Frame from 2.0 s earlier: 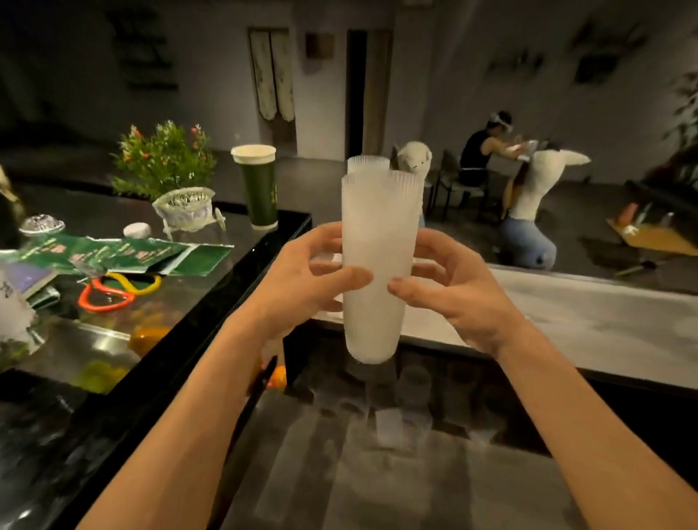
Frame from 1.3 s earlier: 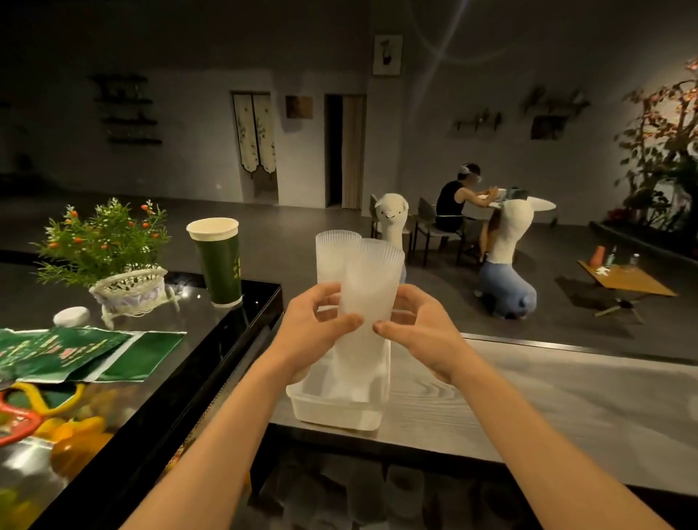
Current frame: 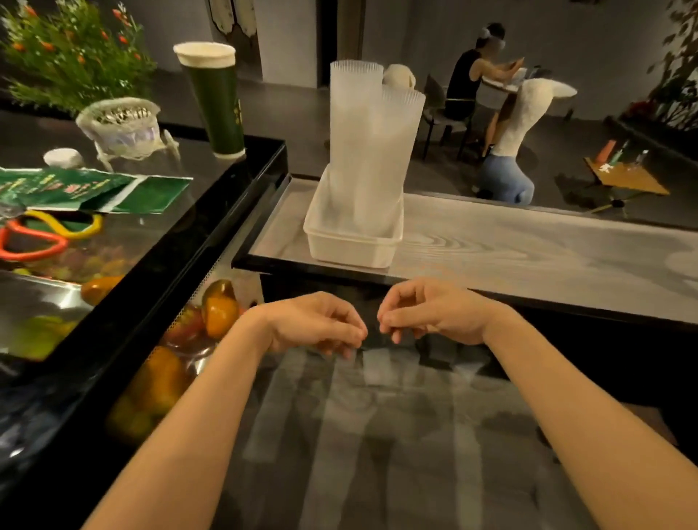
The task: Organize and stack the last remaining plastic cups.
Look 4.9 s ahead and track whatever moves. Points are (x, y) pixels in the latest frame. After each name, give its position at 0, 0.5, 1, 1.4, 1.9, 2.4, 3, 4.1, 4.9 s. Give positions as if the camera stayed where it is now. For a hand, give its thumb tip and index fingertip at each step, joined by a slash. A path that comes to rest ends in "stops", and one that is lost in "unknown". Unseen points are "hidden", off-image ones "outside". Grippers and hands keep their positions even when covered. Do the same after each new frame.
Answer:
clear ribbed plastic cup: hidden hidden hidden (381, 390) (405, 433) (400, 426) stops
clear ribbed plastic cup: hidden hidden (401, 369) (414, 383) (411, 413) hidden hidden hidden hidden
clear ribbed plastic cup: hidden (468, 362) (468, 362) (468, 362) (468, 362) (466, 364) (457, 388) (407, 414) hidden
clear ribbed plastic cup: hidden (404, 330) (404, 330) (404, 330) (404, 330) (404, 330) (404, 330) (408, 332) (406, 409)
left hand: (361, 335)/(364, 336) (370, 391)/(372, 363) (377, 390)/(372, 347) (384, 414)/(377, 362) (413, 453)/(398, 384) (456, 387)/(446, 365) (450, 374)/(458, 356) (399, 339)/(400, 341) (400, 423)/(398, 383)
right hand: (383, 319)/(381, 321) (399, 368)/(408, 376) (404, 360)/(413, 367) (409, 384)/(417, 363) (398, 420)/(408, 378) (479, 393)/(481, 361) (474, 369)/(465, 363) (432, 341)/(426, 345) (427, 421)/(432, 406)

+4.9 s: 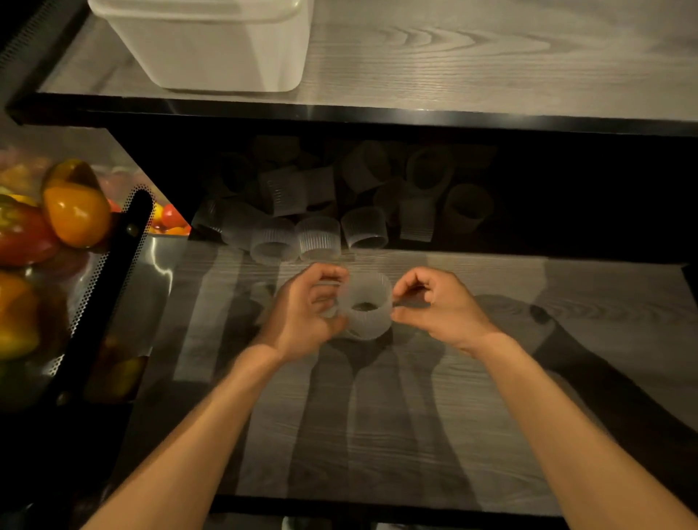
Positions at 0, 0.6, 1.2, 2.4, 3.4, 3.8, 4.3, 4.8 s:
clear ribbed plastic cup: (365, 227) (365, 227) (371, 222) (354, 316) hidden hidden hidden hidden
clear ribbed plastic cup: (318, 238) (318, 238) (318, 238) (318, 238) (358, 300) (347, 312) stops
left hand: (355, 322)/(348, 274) (338, 293)/(345, 262) (359, 215)/(344, 215) (312, 287)/(308, 246) (349, 332)/(337, 287) (337, 340)/(325, 282) (287, 218)/(269, 208) (289, 212)/(274, 225)
right hand: (389, 315)/(395, 297) (398, 284)/(389, 271) (382, 222)/(386, 228) (376, 280)/(363, 256) (370, 334)/(373, 291) (389, 332)/(367, 292) (335, 225)/(338, 232) (307, 184)/(336, 163)

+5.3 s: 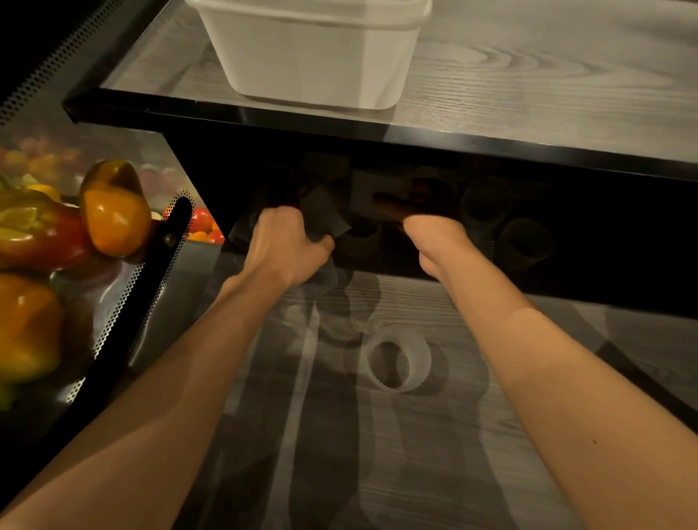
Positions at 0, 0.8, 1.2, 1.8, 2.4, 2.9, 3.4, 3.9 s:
clear ribbed plastic cup: (322, 213) (382, 279) (407, 357) hidden hidden hidden hidden hidden
clear ribbed plastic cup: (373, 195) (394, 253) (407, 336) (401, 362) stops
clear ribbed plastic cup: (311, 266) (311, 266) (311, 266) (311, 266) (309, 269) (348, 247) (380, 264) (389, 276)
clear ribbed plastic cup: (282, 246) (282, 246) (282, 246) (282, 246) (274, 242) (302, 277) (335, 286) (359, 297)
left hand: (328, 233)/(301, 246) (403, 316)/(366, 245) (416, 390)/(392, 322) (376, 364)/(347, 297) (289, 230)/(279, 243) (314, 293)/(285, 248) (353, 309)/(330, 244) (373, 314)/(347, 256)
right hand: (375, 201)/(401, 197) (395, 314)/(419, 221) (407, 386)/(413, 316) (443, 360)/(411, 280) (302, 258)/(339, 262) (345, 260)/(357, 245) (382, 277)/(374, 225) (399, 284)/(389, 227)

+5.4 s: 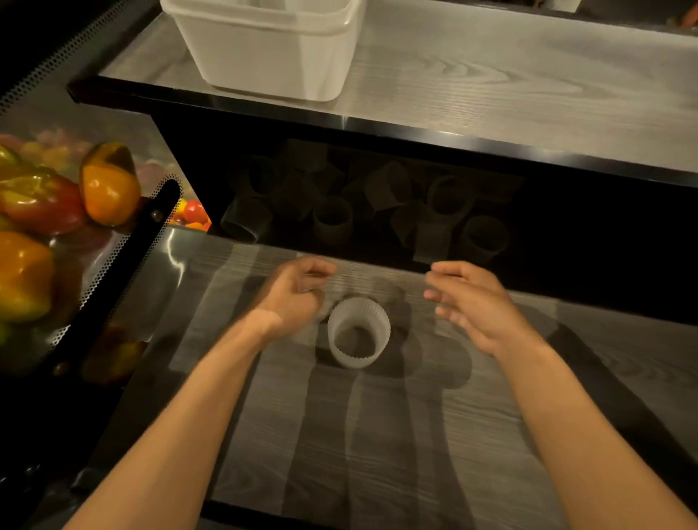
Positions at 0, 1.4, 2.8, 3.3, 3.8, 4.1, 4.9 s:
clear ribbed plastic cup: (432, 243) (440, 259) (403, 295) (404, 292) hidden hidden hidden
clear ribbed plastic cup: (483, 239) (476, 236) (407, 289) (408, 287) (403, 291) (403, 291) hidden
clear ribbed plastic cup: (407, 224) (407, 224) (407, 224) (407, 224) (407, 224) (395, 230) (408, 279)
left hand: (320, 295)/(339, 267) (447, 269)/(425, 259) (380, 247)/(375, 248) (402, 268)/(391, 269) (381, 249)/(375, 250) (383, 245)/(380, 242) (394, 267)/(397, 267)
right hand: (426, 276)/(428, 267) (479, 245)/(489, 245) (406, 247)/(418, 261) (422, 262)/(413, 267) (433, 254)/(431, 268) (416, 250)/(415, 266) (428, 276)/(423, 279)

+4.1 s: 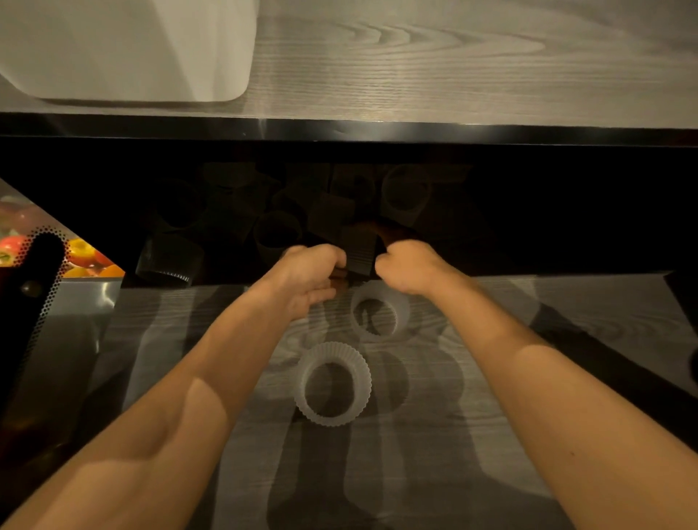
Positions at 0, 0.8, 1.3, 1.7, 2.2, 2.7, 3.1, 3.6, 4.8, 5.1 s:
clear ribbed plastic cup: (359, 249) (386, 308) (385, 323) (385, 323) (385, 323) (385, 323) (385, 323) (385, 323) hidden hidden
clear ribbed plastic cup: (406, 193) (406, 193) (406, 193) (409, 206) (400, 265) (397, 254) (393, 265) (384, 298) (338, 338) (335, 356)
left hand: (346, 262)/(340, 257) (364, 288)/(367, 286) (386, 214)/(374, 200) (402, 212)/(395, 214) (385, 240)/(387, 260) (383, 266)/(360, 279) (368, 267)/(363, 274) (367, 300)/(370, 277) (291, 327)/(313, 311) (296, 340)/(313, 322)
right hand: (384, 260)/(387, 278) (405, 290)/(400, 294) (429, 213)/(435, 203) (421, 215)/(422, 214) (421, 250)/(423, 268) (412, 279)/(422, 269) (419, 292)/(421, 267) (409, 331)/(413, 294) (359, 408)/(367, 340) (363, 425)/(363, 366)

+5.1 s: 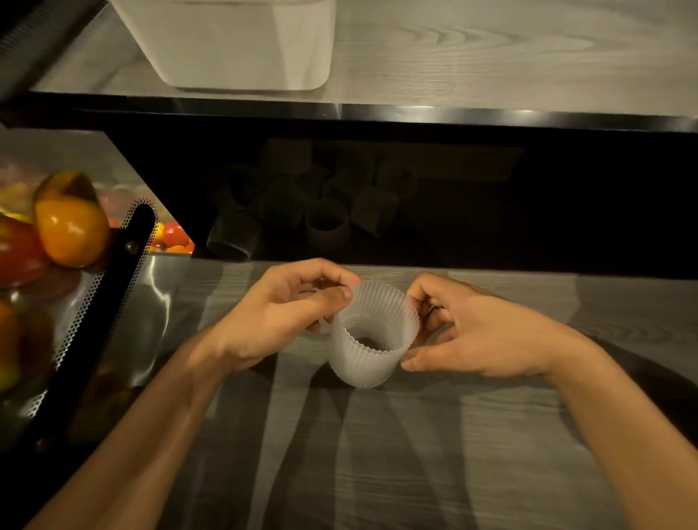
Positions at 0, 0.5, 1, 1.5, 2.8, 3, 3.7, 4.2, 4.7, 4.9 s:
clear ribbed plastic cup: (374, 326) (378, 342) (378, 342) (378, 342) (378, 342) (378, 342) hidden hidden hidden hidden
clear ribbed plastic cup: (327, 223) (327, 223) (325, 220) (323, 218) (375, 308) (381, 315) hidden hidden hidden hidden
clear ribbed plastic cup: (374, 211) (374, 211) (373, 209) (379, 229) (391, 282) (390, 295) (376, 327) (334, 346) stops
left hand: (349, 293)/(361, 284) (328, 256)/(324, 245) (333, 238)/(310, 240) (310, 232)/(304, 238) (356, 284)/(360, 268) (355, 304)/(357, 275) (342, 321)/(349, 299) (278, 279)/(280, 276) (259, 237)/(215, 229) (257, 241)/(225, 238)
right hand: (402, 371)/(403, 324) (399, 286)/(393, 276) (361, 222)/(381, 205) (380, 245)/(390, 249) (395, 327)/(375, 221) (392, 345)/(375, 237) (387, 394)/(373, 265) (363, 366)/(326, 320) (223, 204)/(225, 152) (216, 198)/(219, 155)

